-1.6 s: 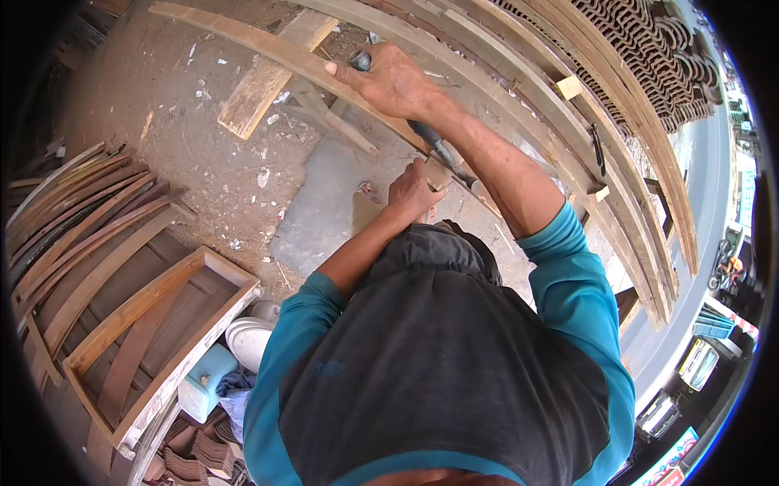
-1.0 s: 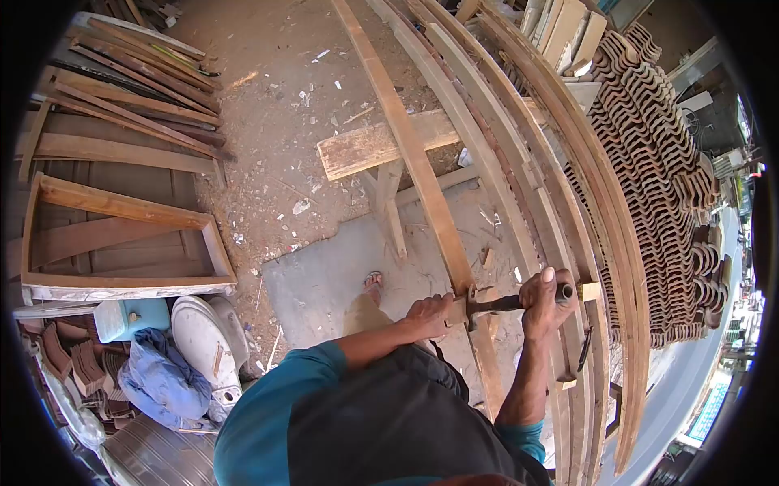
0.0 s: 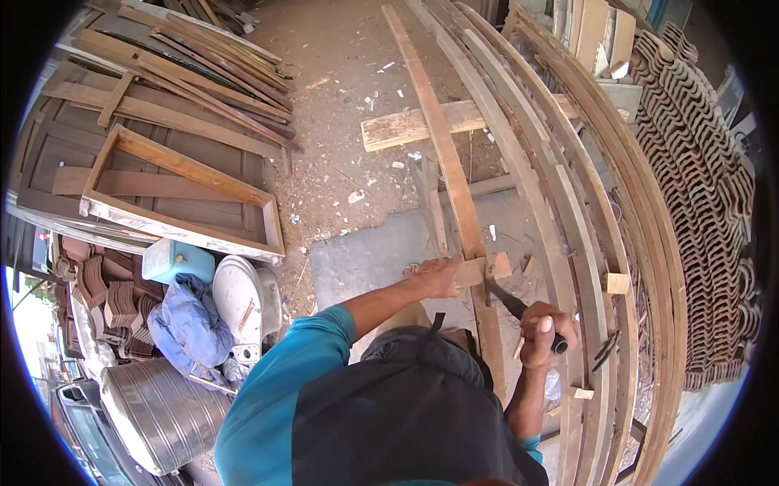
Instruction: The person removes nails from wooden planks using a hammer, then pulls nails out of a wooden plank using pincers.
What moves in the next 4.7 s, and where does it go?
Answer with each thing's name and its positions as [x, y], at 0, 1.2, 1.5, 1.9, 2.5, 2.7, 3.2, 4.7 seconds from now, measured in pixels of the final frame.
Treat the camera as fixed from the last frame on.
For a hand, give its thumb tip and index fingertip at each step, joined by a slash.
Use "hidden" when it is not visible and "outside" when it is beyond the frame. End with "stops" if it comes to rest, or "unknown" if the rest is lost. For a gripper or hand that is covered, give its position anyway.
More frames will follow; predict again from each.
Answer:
claw hammer with black handle: [514, 305] [455, 195] [418, 134] [404, 84] [358, 15] [374, 24] [378, 14] outside
short wooden block: [477, 271] [374, 216] [320, 211] [295, 236] [280, 169] [286, 137] [337, 44] [386, 11]
left hand: [455, 291]/[452, 265] [364, 238]/[352, 226] [316, 229]/[305, 226] [297, 243]/[291, 253] [280, 177]/[275, 184] [283, 144]/[278, 150] [331, 50]/[328, 52] [380, 15]/[379, 13]
right hand: [541, 313]/[528, 322] [503, 169]/[495, 199] [445, 101]/[441, 120] [399, 72]/[405, 85] [367, 1]/[369, 12] [388, 7]/[386, 16] outside/[393, 6] outside

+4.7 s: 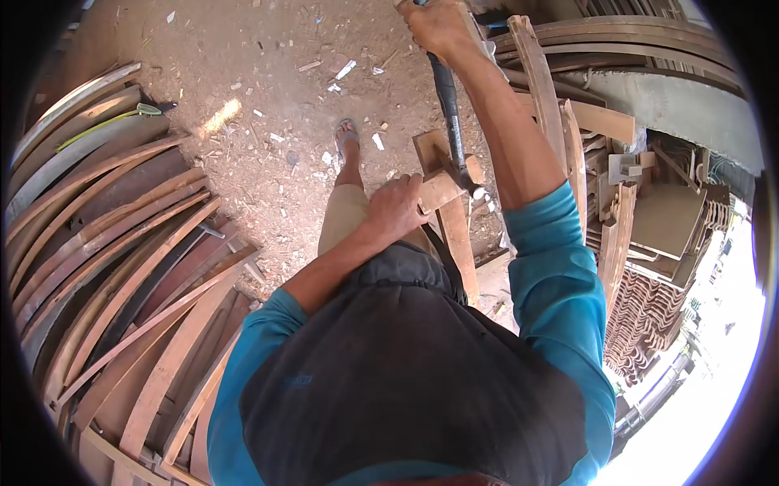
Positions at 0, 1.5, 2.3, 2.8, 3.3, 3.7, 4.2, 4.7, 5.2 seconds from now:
claw hammer with black handle: [447, 97] [550, 206] [565, 255] [558, 282] [526, 377] [456, 424] [452, 452] [447, 454] [429, 450]
short wooden block: [441, 187] [458, 196] [459, 206] [456, 204] [454, 231] [422, 262] [444, 330] [488, 387] [502, 410]
left hand: [426, 213]/[416, 182] [451, 207]/[436, 183] [452, 218]/[438, 195] [449, 230]/[434, 197] [445, 228]/[434, 213] [408, 262]/[409, 273] [440, 333]/[430, 329] [482, 395]/[483, 379] [491, 417]/[497, 404]
right hand: [397, 3]/[416, 21] [584, 144]/[566, 162] [604, 241]/[585, 251] [603, 294]/[584, 295] [565, 408]/[552, 399] [466, 433]/[457, 428] [453, 463]/[443, 457] [452, 453]/[442, 454] [439, 449]/[430, 448]

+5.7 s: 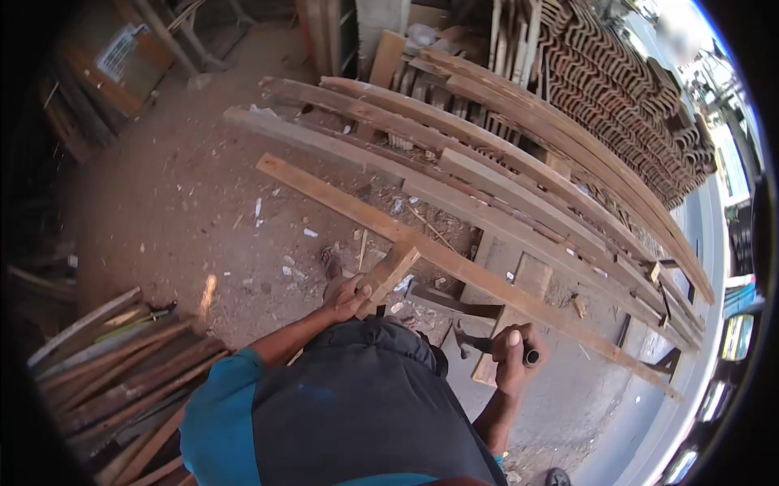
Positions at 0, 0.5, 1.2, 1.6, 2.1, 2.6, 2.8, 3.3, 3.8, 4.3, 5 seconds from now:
claw hammer with black handle: [484, 345] [232, 131] [224, 130] [214, 127] [215, 133] [201, 141] [214, 138] [234, 143] [233, 137] [263, 129] [253, 124]
short wooden block: [387, 275] [310, 250] [328, 205] [335, 209] [352, 220] [342, 228] [362, 230] [366, 224] [369, 232] [381, 232] [382, 237]
left hand: [370, 288]/[368, 279] [292, 229]/[296, 236] [306, 187]/[316, 197] [312, 192]/[319, 202] [326, 201]/[333, 213] [323, 202]/[329, 207] [335, 209]/[343, 214] [338, 208]/[343, 213] [346, 212]/[355, 216] [355, 209]/[358, 208] [363, 211]/[366, 216]
right hand: [514, 329]/[509, 346] [238, 89]/[247, 106] [201, 98]/[211, 101] [198, 95]/[213, 102] [209, 111]/[220, 114] [188, 124]/[202, 130] [210, 104]/[222, 117] [231, 102]/[248, 112] [234, 119]/[243, 123] [267, 105]/[280, 118] [256, 93]/[261, 105]

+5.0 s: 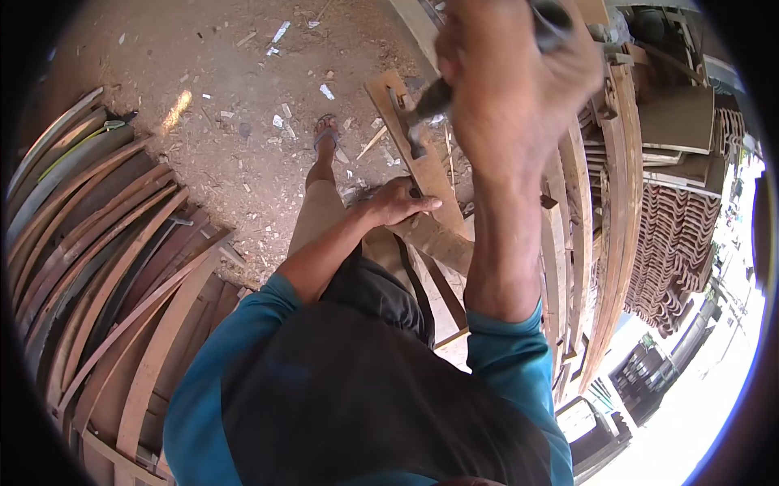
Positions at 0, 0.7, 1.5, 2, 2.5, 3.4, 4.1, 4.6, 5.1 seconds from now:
claw hammer with black handle: [436, 100] [546, 321] [414, 393] [385, 435] [396, 441] [445, 427] [443, 432] [445, 427] [435, 426]
short wooden block: [433, 239] [384, 250] [348, 265] [421, 372] [445, 361] [452, 360] stops
long reddish-brown plank: [453, 221] [453, 221] [453, 221] [453, 221] [453, 221] [497, 349] [506, 349] stops
left hand: [436, 206]/[431, 197] [384, 220]/[372, 212] [331, 274]/[334, 249] [404, 388]/[416, 363] [431, 371]/[448, 353] [489, 363]/[508, 355] [495, 349]/[503, 335] [497, 356]/[503, 344] [501, 360]/[510, 348]
right hand: [523, 30]/[503, 73] [610, 388]/[589, 382] [451, 403]/[428, 402] [398, 440]/[386, 436] [407, 446]/[396, 442] [453, 426]/[444, 426] [452, 429]/[442, 432] [448, 425]/[442, 424] [442, 425]/[435, 421]

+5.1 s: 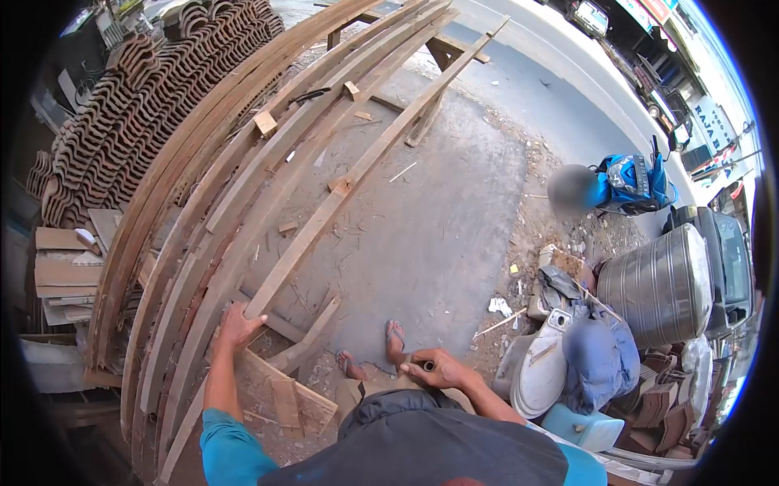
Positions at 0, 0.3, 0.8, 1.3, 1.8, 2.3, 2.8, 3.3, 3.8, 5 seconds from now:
claw hammer with black handle: [420, 368] [436, 356] [456, 318] [326, 222] [310, 218] [291, 189] [306, 184] [235, 315] [213, 432] outside
short wooden block: [286, 402] [286, 402] [286, 402] [286, 402] [284, 396] [257, 321] [284, 321] [270, 388] [245, 445] [237, 452]
long reddish-brown plank: [310, 231] [322, 216] [314, 227] [316, 280] stops
left hand: [263, 320]/[251, 309] [261, 302]/[256, 307] [260, 301]/[247, 312] [238, 303]/[236, 306] [299, 395]/[264, 397] [272, 334]/[237, 315] [300, 327]/[275, 317] [275, 380]/[248, 389] [250, 446]/[249, 445] [251, 452]/[243, 457]
right hand: [405, 367]/[411, 368] [422, 354]/[422, 352] [436, 316]/[441, 319] [366, 205]/[357, 217] [324, 167]/[325, 178] [300, 147]/[300, 159] [313, 134]/[319, 149] [197, 268]/[215, 275] [178, 425]/[191, 415] outside

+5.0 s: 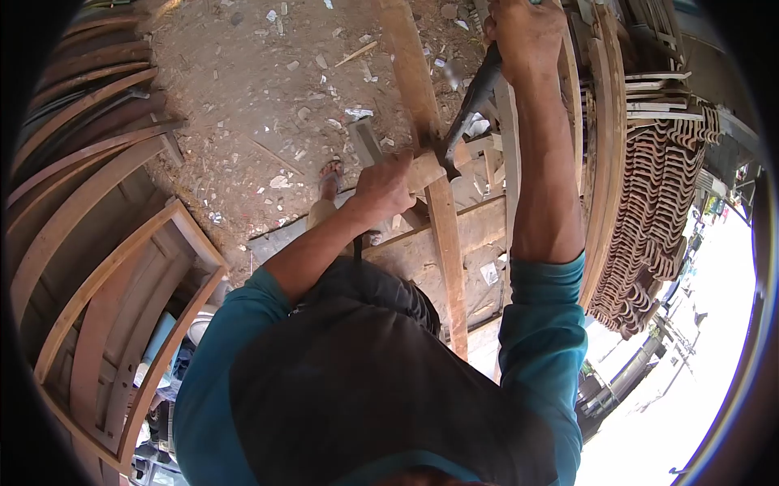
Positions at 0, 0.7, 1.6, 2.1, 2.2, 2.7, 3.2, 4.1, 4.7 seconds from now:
claw hammer with black handle: [480, 87] [527, 195] [547, 229] [541, 311] [545, 335] [512, 415] [488, 400] [471, 252] [517, 181]
short wooden block: [424, 171] [430, 169] [435, 175] [442, 176] [440, 173] [487, 321] [514, 344] [338, 148] [429, 37]
left hand: [410, 197]/[405, 154] [414, 194]/[403, 160] [416, 198]/[405, 168] [416, 202]/[407, 166] [416, 200]/[405, 163] [482, 327]/[475, 311] [507, 361]/[502, 335] [355, 166]/[344, 154] [434, 71]/[408, 36]
right hand: outside/[496, 6] [567, 112]/[550, 146] [618, 179]/[589, 200] [576, 350]/[563, 344] [574, 376]/[562, 370] [509, 432]/[500, 426] [502, 402]/[491, 405] [422, 275]/[443, 286] [545, 193]/[530, 205]

